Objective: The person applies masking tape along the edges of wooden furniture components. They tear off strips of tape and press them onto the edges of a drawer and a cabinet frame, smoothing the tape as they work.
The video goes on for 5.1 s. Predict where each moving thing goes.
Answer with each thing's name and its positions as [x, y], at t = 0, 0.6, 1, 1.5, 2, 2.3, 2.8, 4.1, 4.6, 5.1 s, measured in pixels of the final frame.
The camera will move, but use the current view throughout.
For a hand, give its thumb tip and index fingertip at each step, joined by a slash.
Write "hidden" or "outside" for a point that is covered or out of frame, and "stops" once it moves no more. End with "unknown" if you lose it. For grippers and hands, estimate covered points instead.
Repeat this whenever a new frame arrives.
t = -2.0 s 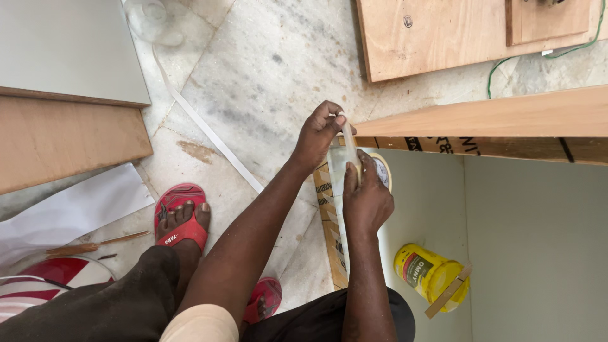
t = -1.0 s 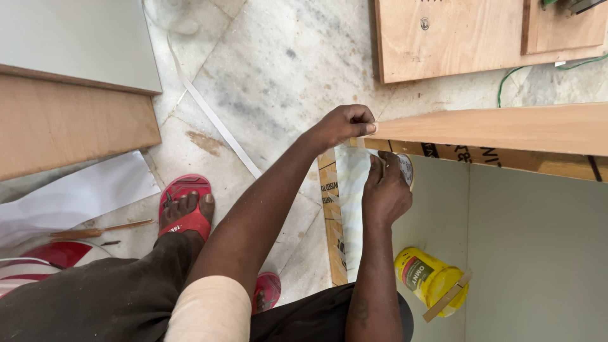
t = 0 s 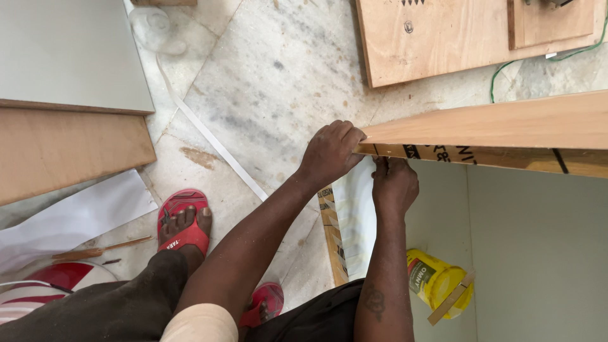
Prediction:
masking tape roll: [388, 165] [391, 178] [387, 183] [360, 190] [368, 190] [370, 190] [384, 193] [421, 171] [412, 169] [385, 176]
left hand: [364, 154]/[358, 139] [380, 148]/[361, 137] [376, 154]/[360, 136] [347, 186]/[350, 172] [359, 180]/[358, 173] [364, 182]/[360, 178] [358, 122]/[357, 122] [391, 132]/[385, 122] [379, 161]/[382, 134] [387, 158]/[377, 139]
right hand: [380, 157]/[379, 161] [414, 162]/[416, 158] [408, 169]/[409, 163] [344, 200]/[363, 163] [342, 196]/[381, 172] [341, 195]/[381, 176] [369, 187]/[382, 178] [392, 160]/[400, 162] [400, 159]/[408, 165] [412, 154]/[412, 149]

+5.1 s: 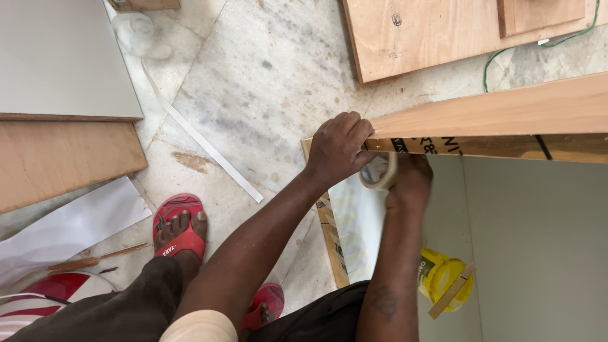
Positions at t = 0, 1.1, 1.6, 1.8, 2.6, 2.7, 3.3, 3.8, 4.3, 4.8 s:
masking tape roll: [378, 171] [379, 189] [389, 184] [397, 178] [414, 165] [414, 164] [420, 167] [405, 173] [426, 193] [412, 191]
left hand: [378, 152]/[366, 134] [368, 176]/[364, 172] [369, 125]/[364, 125] [368, 119]/[363, 119] [398, 126]/[395, 103] [408, 124]/[397, 109] [400, 159]/[393, 128] [401, 150]/[392, 129] [389, 169]/[368, 120] [400, 192]/[392, 182]
right hand: [403, 148]/[404, 143] [351, 199]/[371, 164] [370, 182]/[392, 163] [372, 176]/[391, 158] [396, 155]/[411, 156] [399, 152]/[413, 150] [408, 155]/[412, 155] [434, 149]/[431, 146] [445, 182]/[445, 166] [389, 208]/[406, 168]

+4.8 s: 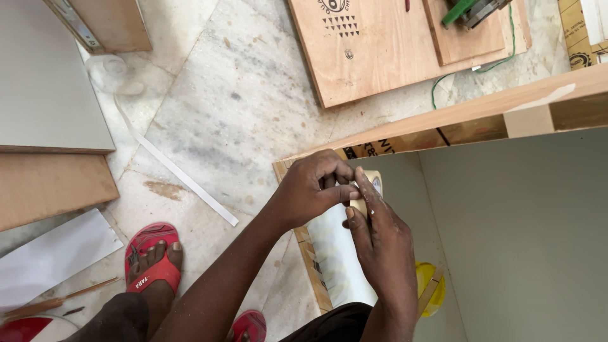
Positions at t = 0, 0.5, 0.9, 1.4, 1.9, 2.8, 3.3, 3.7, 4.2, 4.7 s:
masking tape roll: [368, 192] [370, 196] [378, 185] [388, 175] [398, 169] [406, 182] [409, 199] [382, 201] [406, 195] [418, 180]
left hand: [357, 193]/[350, 186] [337, 138]/[336, 138] [337, 126]/[336, 127] [369, 131]/[365, 134] [359, 171]/[354, 143] [377, 158]/[362, 138] [370, 204]/[357, 165] [369, 173]/[351, 172] [359, 118]/[356, 123] [391, 124]/[386, 128]
right hand: [350, 210]/[360, 173] [348, 202]/[368, 179] [353, 185]/[368, 167] [370, 167]/[386, 160] [383, 162]/[399, 152] [444, 174]/[438, 168] [387, 204]/[410, 184] [356, 214]/[411, 172] [384, 193]/[405, 176] [402, 173]/[416, 161]

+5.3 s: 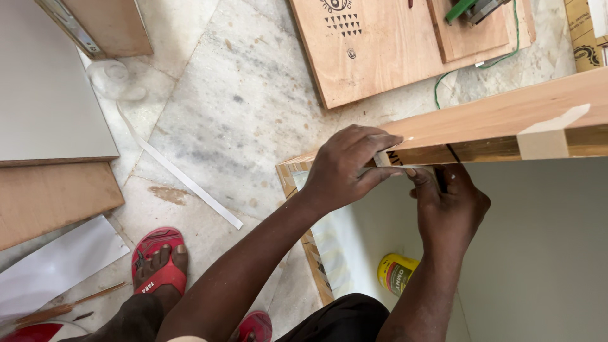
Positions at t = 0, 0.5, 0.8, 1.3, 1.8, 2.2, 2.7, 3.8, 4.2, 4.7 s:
masking tape roll: [435, 179] [422, 182] [400, 190] [398, 207] [416, 209] [442, 223] [458, 213] [470, 178] [431, 179] [414, 218]
left hand: [398, 175]/[394, 141] [401, 163]/[394, 145] [410, 164]/[394, 143] [404, 165]/[389, 145] [412, 220]/[409, 200] [396, 131]/[390, 129] [401, 124]/[396, 126] [429, 167]/[431, 138] [445, 156]/[423, 133] [437, 160]/[406, 106]
right hand: [418, 167]/[428, 161] [420, 161]/[416, 162] [437, 172]/[427, 168] [418, 195]/[422, 181] [385, 229]/[402, 206] [418, 216]/[440, 190] [425, 204]/[443, 195] [459, 159]/[454, 158] [474, 153]/[461, 149] [429, 207]/[428, 190]

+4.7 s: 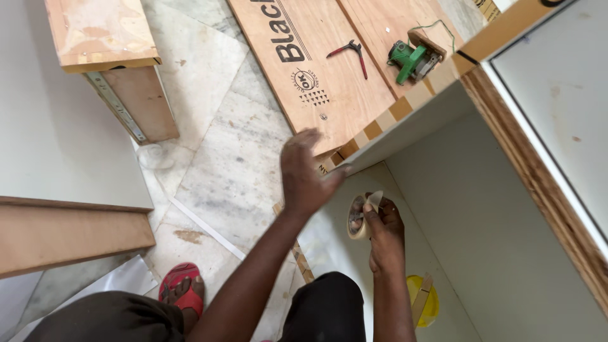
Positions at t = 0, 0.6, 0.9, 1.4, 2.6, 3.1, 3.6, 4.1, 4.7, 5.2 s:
masking tape roll: [361, 217] [356, 199] [364, 182] [324, 213] [375, 197] [384, 186] [389, 170] [381, 165] [373, 201] [374, 222]
left hand: [348, 166]/[317, 136] [319, 159]/[330, 155] [318, 135]/[336, 145] [310, 210]/[317, 193] [330, 135]/[329, 137] [357, 142]/[353, 145] [347, 134]/[350, 129] [363, 160]/[346, 148] [368, 164]/[350, 144] [365, 157]/[350, 141]
right hand: [368, 206]/[369, 196] [345, 188]/[357, 180] [363, 162]/[371, 163] [307, 222]/[323, 202] [349, 185]/[362, 179] [359, 176]/[368, 175] [373, 169]/[380, 167] [370, 159]/[372, 166] [398, 181]/[389, 176] [369, 212]/[378, 196]

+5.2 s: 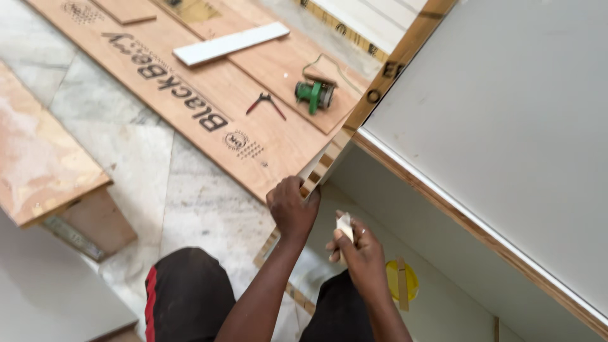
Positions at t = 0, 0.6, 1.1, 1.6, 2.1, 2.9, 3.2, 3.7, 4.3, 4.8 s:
masking tape roll: [344, 236] [485, 257] [447, 223] [518, 206] outside outside outside outside outside hidden
wooden cabinet with white laminate panels: [442, 195] [442, 195] [442, 195] [442, 195] [442, 195] outside [551, 262] [533, 271] [523, 280] [470, 310]
left hand: [317, 190]/[302, 183] [397, 90]/[398, 27] outside outside outside outside outside outside outside unknown
right hand: [338, 231]/[339, 215] [428, 268]/[470, 241] [389, 226]/[418, 193] [433, 217]/[455, 169] outside outside outside outside outside unknown

